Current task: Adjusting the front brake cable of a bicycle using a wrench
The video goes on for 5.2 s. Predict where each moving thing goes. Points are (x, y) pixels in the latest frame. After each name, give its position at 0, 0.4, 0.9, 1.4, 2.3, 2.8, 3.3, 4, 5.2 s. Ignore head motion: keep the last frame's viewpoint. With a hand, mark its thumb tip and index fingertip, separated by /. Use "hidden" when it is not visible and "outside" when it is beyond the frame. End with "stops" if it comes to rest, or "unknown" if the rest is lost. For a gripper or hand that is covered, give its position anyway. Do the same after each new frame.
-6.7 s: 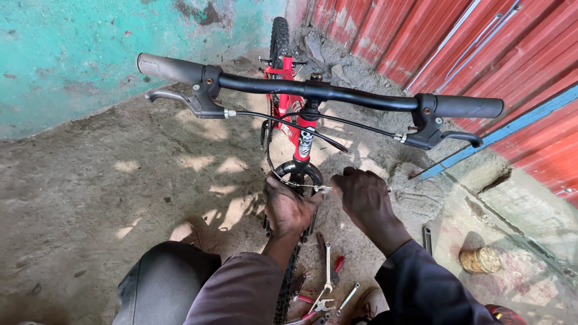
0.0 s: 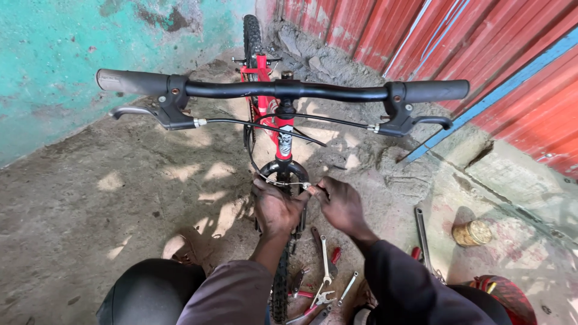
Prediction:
small red bicycle: (284, 142) (289, 143) (287, 141) (286, 145) (284, 140) (290, 140) (301, 138) (295, 135) (295, 137)
small open-ended wrench: (327, 193) (327, 203) (340, 185) (335, 186) (322, 197) (323, 203) (446, 141) (443, 120) (457, 127)
left hand: (309, 190)/(261, 176) (308, 191)/(268, 182) (297, 192)/(267, 179) (302, 189)/(269, 181) (294, 199)/(257, 178) (294, 197)/(261, 179) (284, 191)/(274, 180) (143, 75)/(196, 60) (175, 73)/(211, 61)
right hand: (317, 190)/(322, 192) (318, 195)/(320, 200) (325, 180)/(330, 191) (322, 186)/(327, 189) (312, 190)/(320, 193) (311, 195)/(311, 208) (447, 121)/(451, 124) (445, 111)/(442, 87) (466, 113)/(454, 81)

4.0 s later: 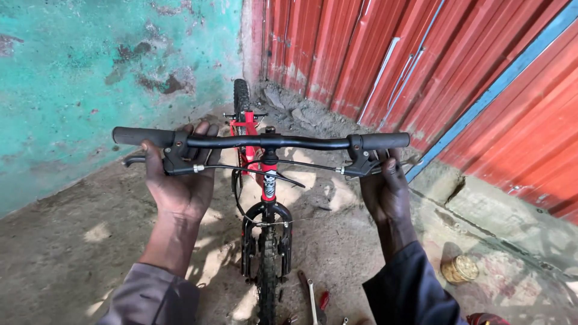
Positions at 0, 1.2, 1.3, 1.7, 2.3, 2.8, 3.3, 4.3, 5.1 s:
small red bicycle: (269, 184) (270, 185) (270, 186) (268, 186) (267, 189) (267, 188) (268, 188) (256, 186) (261, 185)
small open-ended wrench: (393, 165) (406, 170) (407, 171) (400, 172) (404, 174) (401, 171) (400, 172) (382, 175) (370, 185)
left hand: (139, 142)/(184, 127) (166, 139)/(197, 127) (165, 139)/(197, 127) (170, 142)/(199, 130) (172, 144)/(199, 134) (170, 146)/(196, 134) (169, 145)/(196, 134) (136, 146)/(168, 135) (122, 139)/(159, 133)
right hand: (392, 158)/(390, 138) (410, 159)/(399, 133) (412, 159)/(400, 135) (406, 166)/(394, 134) (408, 161)/(395, 137) (406, 158)/(393, 136) (405, 167)/(390, 133) (378, 179)/(371, 134) (335, 183)/(357, 150)

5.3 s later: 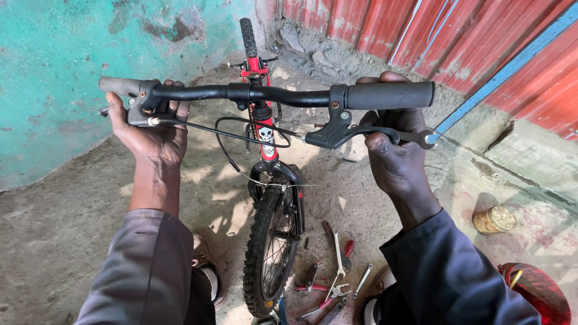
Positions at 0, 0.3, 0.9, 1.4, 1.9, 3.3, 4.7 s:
small red bicycle: (266, 140) (269, 142) (265, 145) (260, 146) (265, 146) (293, 145) (261, 145)
small open-ended wrench: (405, 136) (405, 139) (412, 136) (413, 131) (427, 132) hidden (422, 118)
left hand: (105, 94)/(148, 94) (112, 94)/(155, 88) (116, 92)/(158, 85) (137, 99)/(164, 90) (155, 96)/(176, 84) (225, 114)/(232, 82) (135, 98)/(168, 82)
right hand: (358, 130)/(387, 93) (367, 121)/(393, 98) (398, 118)/(402, 89) (427, 109)/(403, 80) (448, 113)/(415, 77) (470, 108)/(437, 79) (429, 108)/(411, 77)

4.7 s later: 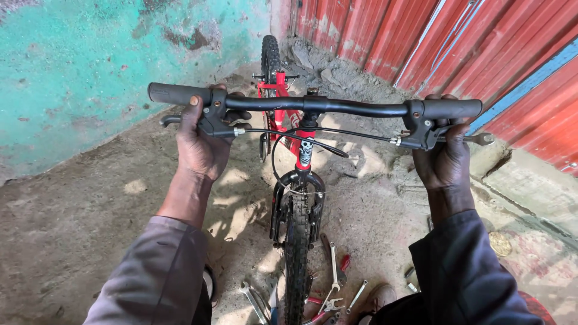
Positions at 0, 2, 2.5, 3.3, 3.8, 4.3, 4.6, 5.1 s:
small open-ended wrench: (456, 139) (445, 143) (451, 148) (459, 157) (469, 156) (462, 161) (462, 161) (450, 168)
left hand: (194, 99)/(221, 86) (280, 177)/(277, 181) (277, 170)/(275, 183) (274, 181)/(278, 176) (278, 190)/(280, 182) (271, 173)/(273, 173) (273, 192)/(272, 185) (274, 188)/(277, 182)
right hand: (467, 131)/(446, 101) (446, 139)/(442, 96) (450, 142)/(442, 103) (450, 157)/(453, 102) (445, 157)/(467, 106) (442, 169)/(461, 112) (446, 164)/(458, 113) (430, 169)/(462, 103)

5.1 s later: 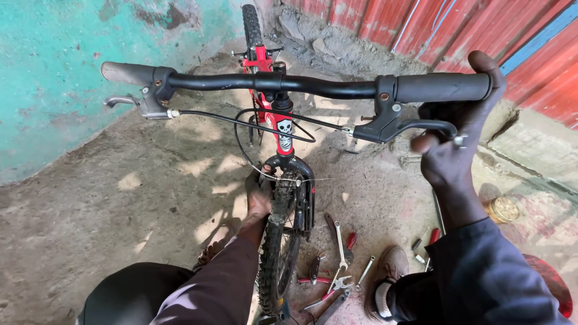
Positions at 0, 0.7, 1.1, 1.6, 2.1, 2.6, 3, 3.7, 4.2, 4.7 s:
small red bicycle: (284, 135) (284, 135) (282, 135) (271, 136) (276, 135) (277, 135) (281, 136) (287, 137) stops
small open-ended wrench: (454, 140) (459, 142) (418, 144) (305, 185) (308, 183) (306, 183) (311, 186) (319, 181) (338, 174) (335, 177)
left hand: (267, 174)/(271, 168) (264, 189)/(269, 164) (262, 162)/(268, 165) (273, 168)/(268, 168) stops
right hand: (430, 143)/(468, 61) (441, 123)/(457, 72) (370, 144)/(416, 99) (301, 190)/(291, 182) (303, 189)/(297, 181) (298, 189)/(292, 181) (306, 195)/(301, 186) (309, 190)/(307, 180) (327, 181)/(326, 174) (322, 185)/(324, 179)

